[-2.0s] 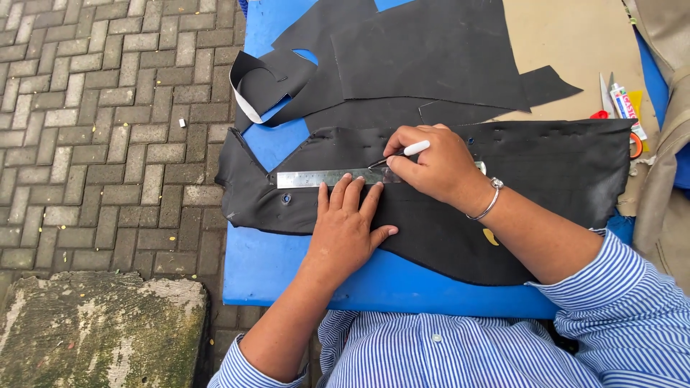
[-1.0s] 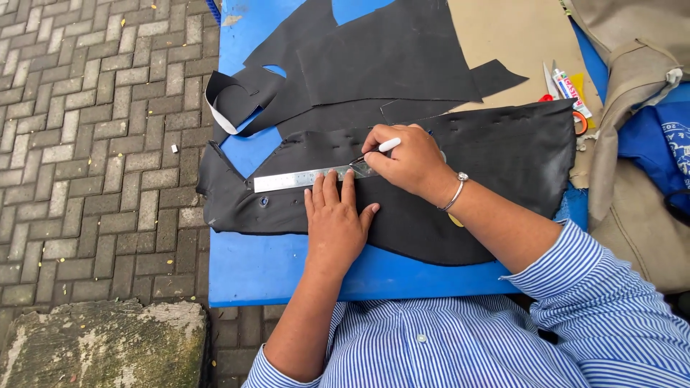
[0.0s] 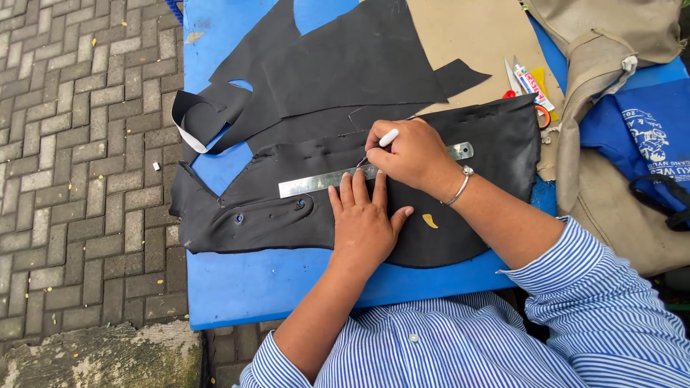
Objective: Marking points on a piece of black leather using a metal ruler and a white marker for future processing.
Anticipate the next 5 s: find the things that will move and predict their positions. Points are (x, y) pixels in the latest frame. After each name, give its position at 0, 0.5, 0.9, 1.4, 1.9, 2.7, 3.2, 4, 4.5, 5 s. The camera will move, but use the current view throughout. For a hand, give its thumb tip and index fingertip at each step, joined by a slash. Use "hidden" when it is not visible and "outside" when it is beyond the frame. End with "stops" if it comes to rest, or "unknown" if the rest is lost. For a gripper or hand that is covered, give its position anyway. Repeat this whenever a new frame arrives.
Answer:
black marker pen with white cap: (377, 148) (391, 145) (429, 139) (451, 128) (454, 141) (439, 138) (469, 131) (488, 126) (485, 128) (523, 124)
left hand: (411, 207)/(379, 175) (408, 208)/(380, 173) (409, 209)/(381, 174) (412, 210)/(382, 174) (412, 208)/(384, 174) (411, 208)/(383, 173) (411, 208)/(384, 173) (422, 207)/(391, 173) stops
right hand: (373, 150)/(374, 152) (386, 150)/(386, 149) (424, 140)/(421, 141) (426, 129)/(416, 123) (426, 144)/(425, 140) (417, 149)/(416, 145) (444, 143)/(442, 139) (463, 133)/(462, 131) (459, 138)/(459, 135) (497, 132)/(496, 130)

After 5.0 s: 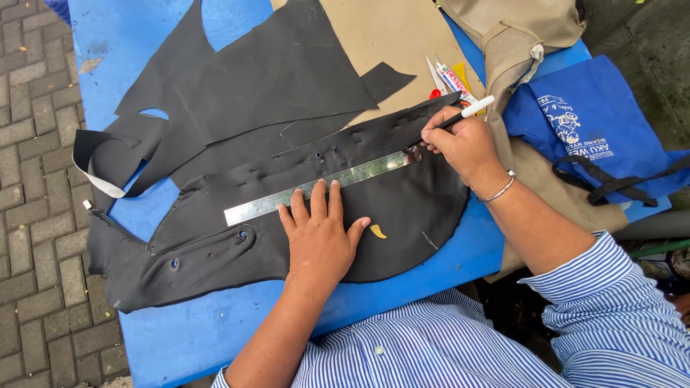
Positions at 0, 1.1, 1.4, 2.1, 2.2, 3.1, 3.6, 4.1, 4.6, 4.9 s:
metal ruler: (323, 185) (348, 177) (348, 176) (327, 187) (308, 192) (246, 216) stops
black marker pen with white cap: (448, 123) (452, 124) (466, 123) (411, 163) (399, 166) (256, 186) (172, 207) (167, 216) (212, 199) (242, 189)
left hand: (369, 219)/(333, 187) (398, 216)/(359, 177) (399, 216)/(359, 178) (381, 228)/(346, 186) (363, 234)/(327, 189) (266, 261)/(230, 228) stops
right hand: (426, 134)/(425, 132) (432, 137)/(430, 135) (448, 129)/(445, 128) (403, 170)/(388, 157) (387, 177)/(373, 161) (231, 190)/(218, 181) (164, 216)/(161, 211) (158, 224)/(149, 219) (201, 209)/(195, 205) (230, 205)/(226, 199)

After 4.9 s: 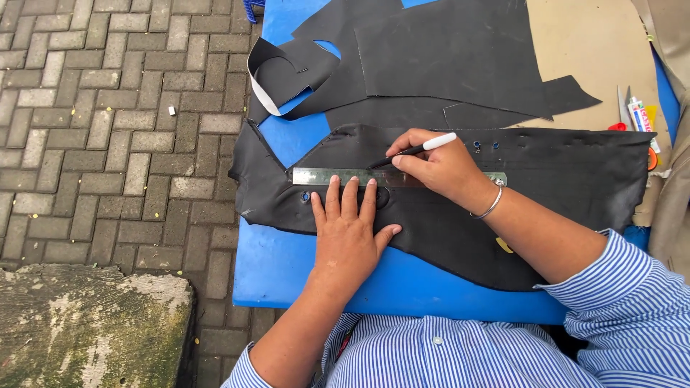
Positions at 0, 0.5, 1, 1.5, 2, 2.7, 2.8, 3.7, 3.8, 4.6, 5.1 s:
metal ruler: (399, 178) (404, 179) (431, 179) (431, 179) (426, 178) (450, 181) (466, 180) (476, 181) stops
black marker pen with white cap: (412, 151) (414, 154) (429, 152) (423, 155) (491, 163) (506, 163) (504, 164) (585, 162) (590, 162) (599, 161) (589, 165)
left hand: (399, 228)/(371, 184) (411, 230)/(378, 187) (435, 233)/(403, 188) (434, 234)/(403, 189) (434, 233)/(404, 188) (461, 240)/(427, 191) (471, 238)/(437, 190) (480, 236)/(451, 189) (481, 236)/(452, 186) (490, 231)/(473, 185) (490, 231)/(474, 185)
right hand: (394, 162)/(389, 155) (395, 162)/(392, 157) (412, 159)/(405, 151) (401, 165)/(397, 157) (471, 167)/(466, 158) (486, 167)/(484, 161) (488, 167)/(485, 161) (563, 163)/(558, 160) (568, 164)/(564, 161) (573, 162)/(571, 153) (563, 169)/(561, 161)

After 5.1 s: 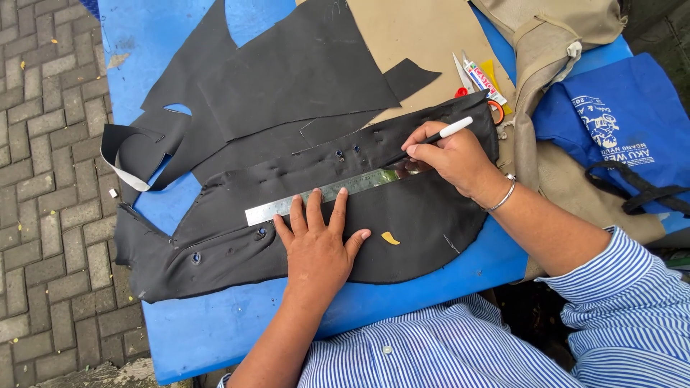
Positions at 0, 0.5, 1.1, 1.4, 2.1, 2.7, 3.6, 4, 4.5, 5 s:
metal ruler: (345, 188) (353, 186) (371, 183) (374, 183) (375, 180) (373, 181) (338, 187) (261, 194) (267, 194) (267, 193)
black marker pen with white cap: (428, 141) (458, 131) (471, 125) (465, 129) (465, 129) (496, 124) (421, 164) (330, 164) (238, 181) (209, 190)
left hand: (367, 231)/(342, 192) (377, 230)/(348, 191) (396, 232)/(365, 191) (399, 227)/(368, 187) (401, 223)/(369, 181) (400, 223)/(367, 183) (376, 236)/(343, 188) (296, 235)/(255, 197) (289, 241)/(250, 206) (288, 240)/(251, 205)
right hand: (408, 152)/(405, 145) (439, 139)/(436, 135) (451, 130)/(448, 124) (446, 136)/(444, 131) (446, 136)/(444, 133) (480, 129)/(476, 125) (410, 181)/(398, 164) (325, 182)/(311, 168) (218, 187)/(212, 188) (198, 196)/(194, 192)

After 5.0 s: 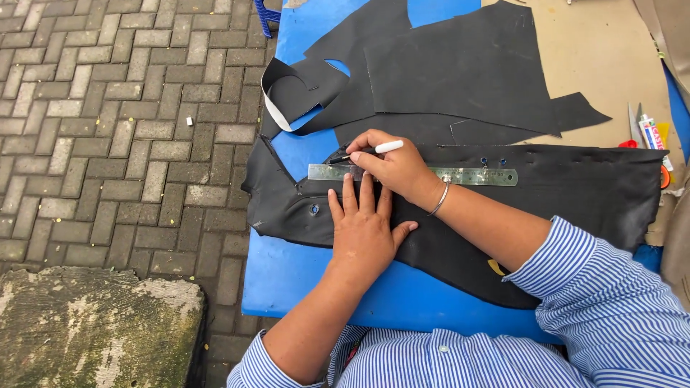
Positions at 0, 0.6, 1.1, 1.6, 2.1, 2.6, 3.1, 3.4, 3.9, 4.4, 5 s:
metal ruler: (412, 175) (413, 175) (417, 176) (457, 178) (459, 178) (458, 177) (459, 179) (475, 182) (519, 184) stops
black marker pen with white cap: (365, 152) (430, 154) (451, 153) (447, 151) (445, 152) (490, 157) (531, 159) (564, 159) (560, 163) (548, 161) (560, 164)
left hand: (417, 226)/(388, 180) (418, 226)/(389, 180) (423, 227)/(394, 182) (463, 229)/(430, 185) (462, 226)/(430, 183) (461, 224)/(430, 182) (464, 224)/(432, 182) (479, 232)/(448, 186) (522, 235)/(485, 186) (518, 233)/(486, 185) (523, 233)/(487, 186)
right hand: (354, 154)/(349, 149) (413, 157)/(410, 154) (440, 155)/(436, 155) (435, 156)/(432, 157) (436, 155)/(436, 155) (478, 159)/(476, 160) (518, 158)/(512, 157) (554, 155)/(533, 146) (534, 168)/(531, 153) (524, 167)/(518, 156) (535, 169)/(530, 162)

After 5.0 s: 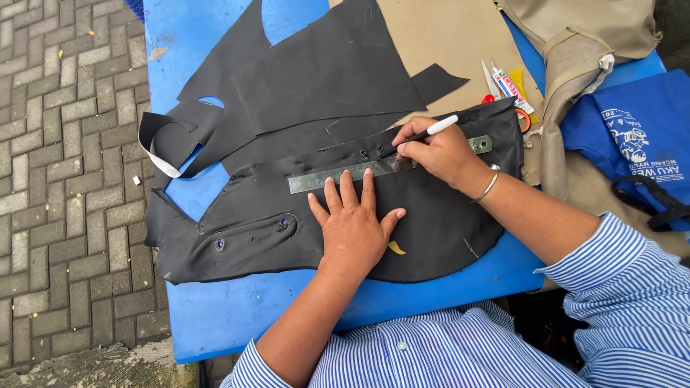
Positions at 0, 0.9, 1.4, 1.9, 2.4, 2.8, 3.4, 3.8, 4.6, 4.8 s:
metal ruler: (390, 165) (393, 164) (388, 165) (390, 164) (392, 165) (387, 164) (301, 210) (285, 218) stops
black marker pen with white cap: (415, 138) (472, 127) (463, 128) (470, 124) (513, 115) (472, 148) (410, 181) (371, 195) (213, 216) (215, 219)
left hand: (403, 210)/(367, 175) (408, 207)/(369, 174) (459, 218)/(425, 165) (471, 212)/(439, 164) (471, 213)/(438, 165) (416, 203)/(389, 161) (345, 247)/(311, 201) (301, 259)/(264, 224) (294, 261)/(257, 229) (293, 261)/(256, 230)
right hand: (396, 149)/(391, 143) (451, 136)/(447, 128) (446, 136)/(444, 131) (453, 134)/(451, 127) (493, 124)/(491, 118) (465, 158)/(455, 141) (397, 195)/(384, 182) (363, 207)/(352, 194) (205, 225)/(197, 218) (207, 230)/(201, 223)

